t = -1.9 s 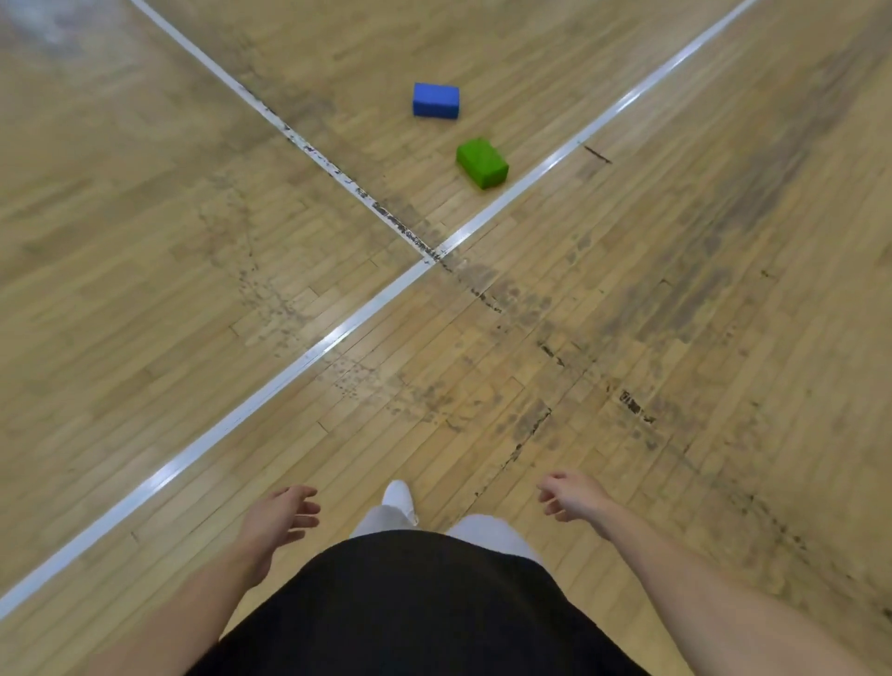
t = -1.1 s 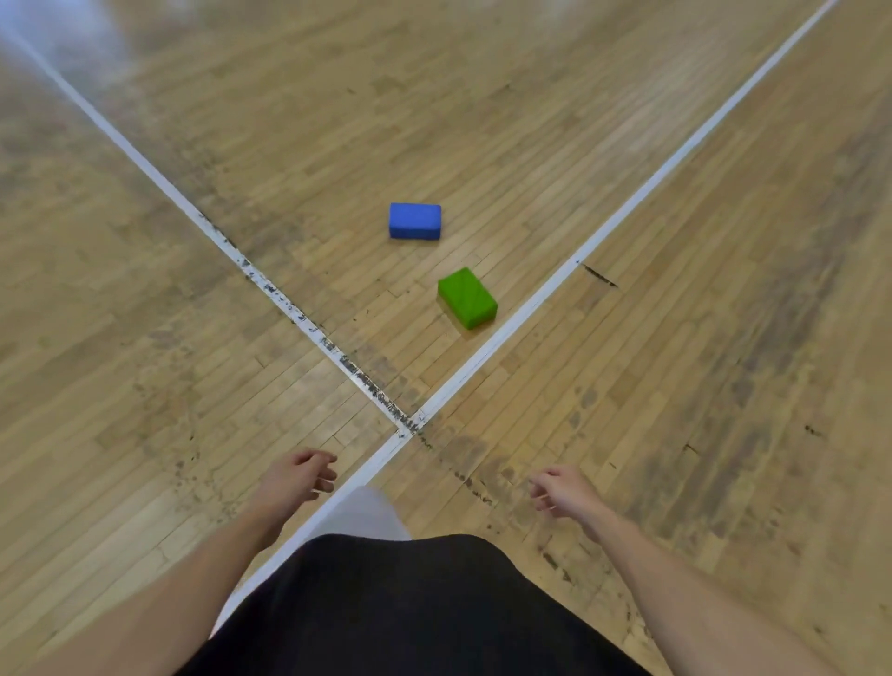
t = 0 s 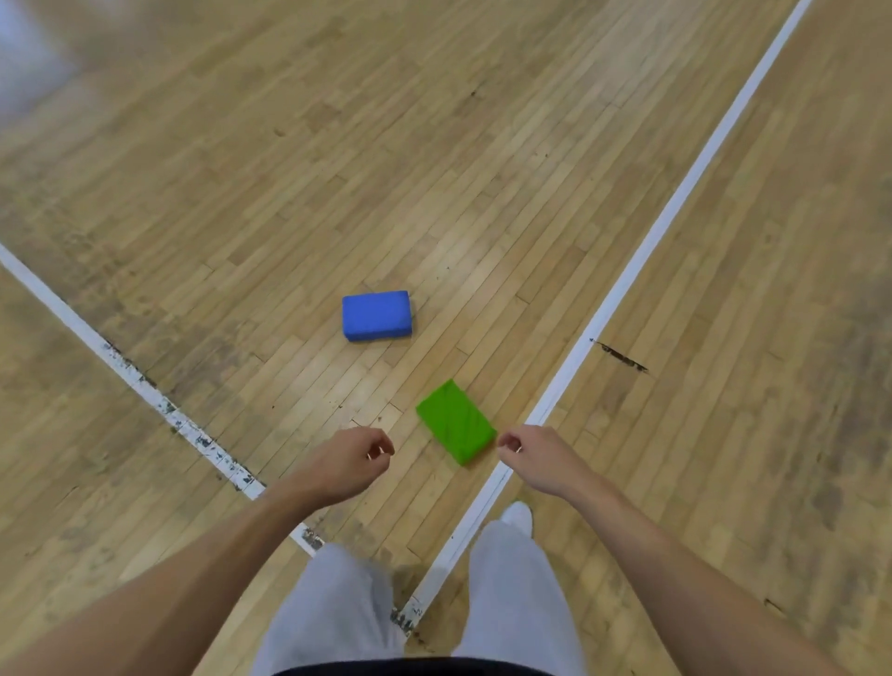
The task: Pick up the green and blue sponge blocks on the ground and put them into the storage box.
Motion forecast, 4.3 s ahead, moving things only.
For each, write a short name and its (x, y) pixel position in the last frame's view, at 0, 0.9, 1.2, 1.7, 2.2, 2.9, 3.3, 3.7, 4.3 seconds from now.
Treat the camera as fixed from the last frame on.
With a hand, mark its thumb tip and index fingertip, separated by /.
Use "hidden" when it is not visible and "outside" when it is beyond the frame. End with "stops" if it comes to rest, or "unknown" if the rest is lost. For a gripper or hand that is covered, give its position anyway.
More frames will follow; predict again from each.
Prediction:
green sponge block: (456, 422) (454, 425) (416, 403) (367, 366) (370, 367) (290, 388) (76, 431) outside hidden
blue sponge block: (376, 315) (376, 315) (376, 315) (376, 315) (386, 326) (405, 352) (243, 329) outside hidden
left hand: (386, 451)/(393, 449) (442, 415)/(427, 393) (414, 395)/(399, 371) (365, 364)/(340, 342) (367, 364)/(342, 342) (296, 390)/(246, 375) (62, 415)/outside outside unknown
right hand: (499, 446)/(496, 446) (459, 425)/(480, 411) (429, 407)/(442, 393) (395, 321)/(406, 328) (392, 335)/(403, 337) (398, 365)/(436, 346) (239, 348)/(252, 282) outside unknown

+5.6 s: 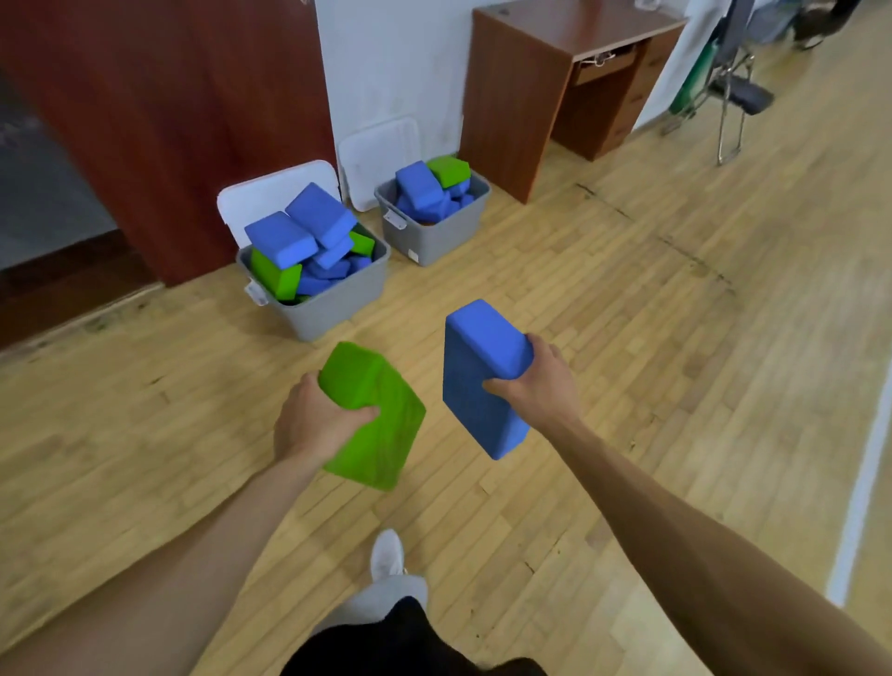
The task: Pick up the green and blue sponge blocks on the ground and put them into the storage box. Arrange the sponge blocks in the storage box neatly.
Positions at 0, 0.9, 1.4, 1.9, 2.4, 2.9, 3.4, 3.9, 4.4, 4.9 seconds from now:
green sponge block: (371, 415) (411, 126) (400, 113) (407, 106) (407, 173) (414, 174) stops
blue sponge block: (486, 376) (477, 111) (462, 91) (460, 100) (450, 156) stops
left hand: (383, 407)/(329, 381) (422, 99)/(392, 87) (408, 78)/(383, 86) (402, 67)/(393, 102) (403, 157)/(402, 170) (410, 162)/(409, 159) (420, 153)/(413, 150) (416, 140)/(411, 143) (395, 97)/(398, 104) (390, 126)/(392, 128)
right hand: (487, 378)/(521, 334) (476, 117)/(497, 104) (461, 89)/(476, 83) (468, 83)/(482, 95) (464, 141)/(464, 146) (450, 137)/(460, 148) (452, 148)/(461, 146) (455, 138)/(455, 142) (427, 98)/(430, 106) (428, 123)/(427, 130)

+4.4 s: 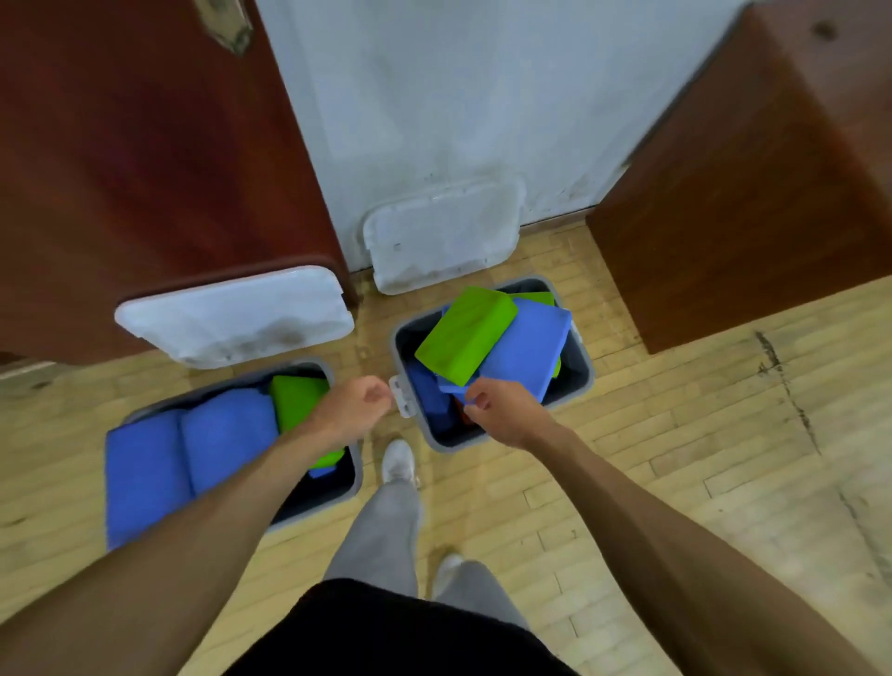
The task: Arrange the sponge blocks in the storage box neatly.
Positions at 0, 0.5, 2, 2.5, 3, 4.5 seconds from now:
blue sponge block: (230, 436) (230, 436) (246, 430) (233, 405) (170, 429) (391, 365)
blue sponge block: (146, 474) (146, 474) (152, 468) (170, 466) (176, 488) (380, 423)
left hand: (390, 392)/(396, 396) outside (184, 492)/(185, 468) (134, 485)/(146, 474) (111, 499)/(124, 480) (336, 415)/(345, 413)
right hand: (472, 405)/(477, 407) (392, 630)/(393, 611) (236, 486)/(236, 485) (228, 469)/(229, 476) (176, 483)/(173, 481) (384, 427)/(408, 420)

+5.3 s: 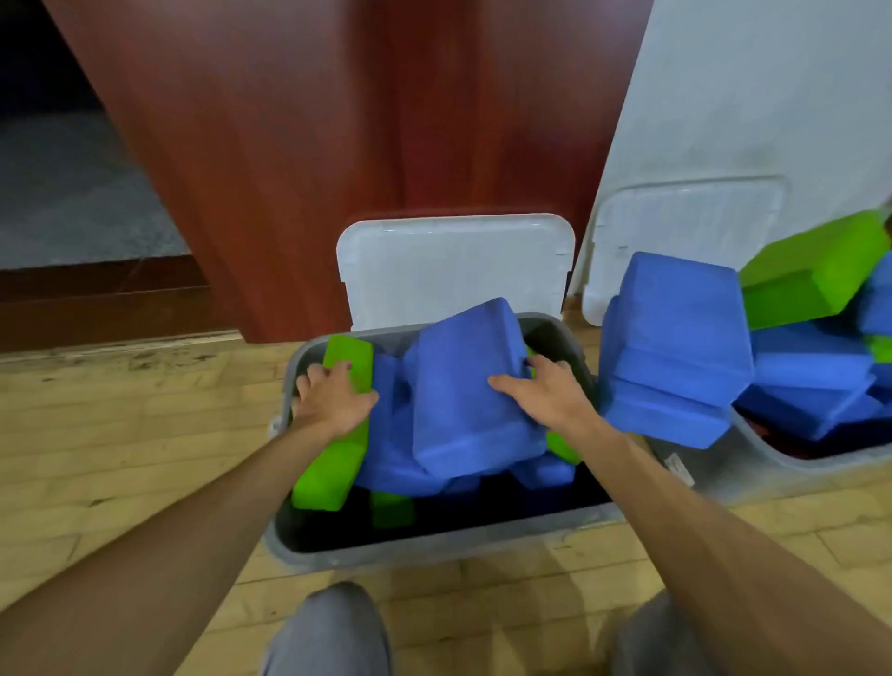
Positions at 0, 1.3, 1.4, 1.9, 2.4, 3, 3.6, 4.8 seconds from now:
green sponge block: (334, 422) (326, 396) (323, 383) (339, 418) (331, 414) (330, 397) (335, 378) (335, 378)
blue sponge block: (471, 387) (296, 312) (308, 301) (312, 327) (312, 326) (312, 317) stops
green sponge block with a chipped corner: (560, 432) (560, 432) (560, 432) (560, 432) (560, 432) (560, 432) (560, 432) (494, 357)
blue sponge block: (404, 432) (404, 432) (404, 432) (404, 432) (404, 432) (404, 432) (404, 432) (456, 422)
left hand: (374, 394)/(345, 364) (238, 342)/(267, 344) (238, 322)/(261, 319) (234, 363)/(263, 356) (210, 353)/(246, 354) (199, 333)/(238, 338) (354, 402)/(357, 416) (429, 412)/(435, 426)
right hand: (490, 375)/(523, 361) (362, 306)/(354, 332) (359, 302)/(357, 317) (342, 340)/(359, 337) (307, 334)/(353, 339) (308, 319)/(338, 333) (422, 393)/(427, 407) (543, 353)/(526, 357)

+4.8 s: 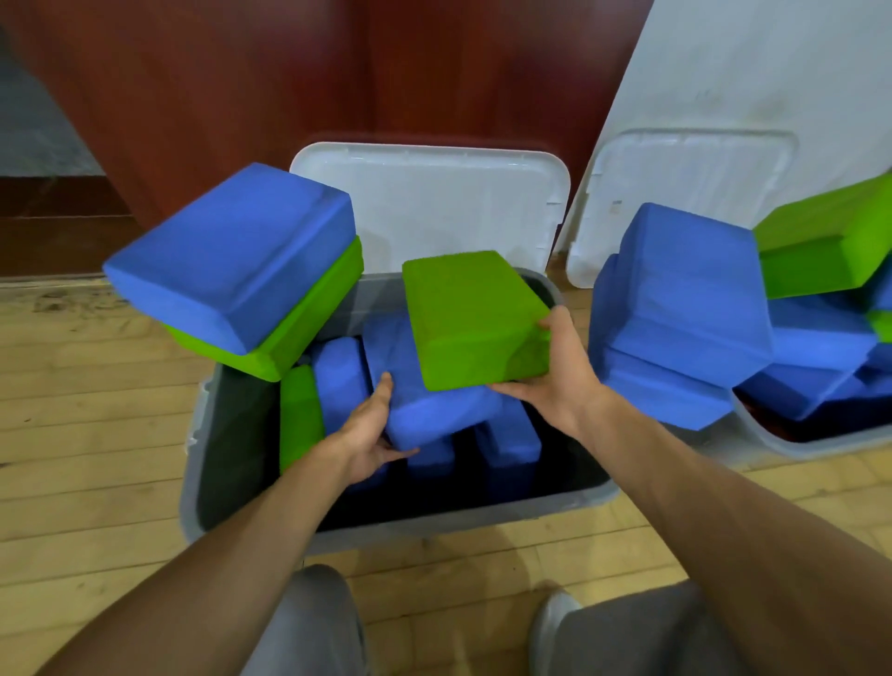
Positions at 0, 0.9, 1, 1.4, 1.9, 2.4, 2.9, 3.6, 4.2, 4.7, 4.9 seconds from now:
blue sponge block: (690, 293) (690, 293) (690, 293) (690, 293) (690, 293) (690, 293) (690, 293) (690, 293) (664, 279) (740, 296) (762, 289)
blue sponge block: (655, 390) (655, 390) (655, 390) (655, 390) (655, 390) (655, 390) (655, 390) (647, 340) (659, 352) (691, 376) (681, 370)
green sponge block with a chipped corner: (475, 318) (440, 278) (464, 233) (740, 126) (816, 185) (812, 167) (812, 167) (538, 155) (614, 154) (780, 141) (843, 122)
blue sponge block: (425, 390) (458, 374) (487, 340) (671, 275) (736, 305) (631, 216) (631, 216) (631, 216) (636, 227) (741, 242) (784, 232)
left hand: (394, 379)/(401, 393) (379, 310)/(426, 311) (396, 274)/(450, 280) (609, 149)/(652, 190) (690, 174)/(704, 217) (564, 257)/(566, 267) (484, 169)/(488, 185) (547, 217)/(489, 194) (587, 211)/(548, 155) (660, 233)/(694, 127) (692, 208)/(760, 101)
right hand: (535, 316)/(513, 319) (484, 269)/(491, 288) (521, 218)/(524, 236) (835, 150)/(801, 176) outside/(889, 244) (628, 268)/(621, 283) (544, 465)/(563, 473) (621, 319)/(675, 353) (641, 323)/(707, 364) (689, 362)/(733, 401) (682, 369)/(699, 408)

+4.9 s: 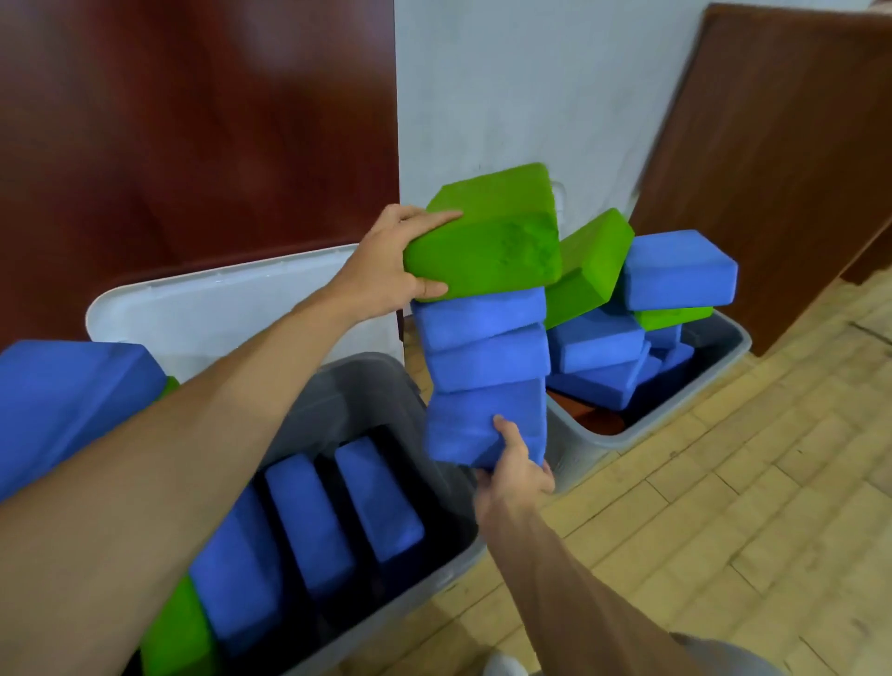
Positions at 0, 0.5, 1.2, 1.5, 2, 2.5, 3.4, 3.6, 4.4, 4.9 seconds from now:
blue sponge block: (485, 424) (464, 425) (456, 423) stops
green sponge block with a chipped corner: (485, 233) (503, 258) (498, 248) (503, 258) (507, 267) (507, 238) (263, 503) (263, 530) (251, 543) (213, 557)
blue sponge block: (478, 318) (472, 332) (471, 335) (471, 335) (471, 335) (417, 228) (278, 433) stops
left hand: (443, 292)/(456, 208) (433, 301)/(467, 231) (450, 257)/(464, 228) (456, 250)/(437, 226) (426, 292)/(452, 295) (408, 282)/(423, 294) (267, 485)/(276, 487) (276, 513)/(272, 510) (351, 561)/(357, 520) (309, 546)/(315, 500)
right hand: (496, 415)/(525, 441) (469, 419)/(498, 442) (564, 383)/(555, 395) (576, 255)/(562, 280) (560, 266)/(545, 280) (565, 251)/(565, 248) (346, 507)/(347, 475) (339, 523)/(330, 501) (401, 514)/(411, 520) (357, 568)/(409, 503)

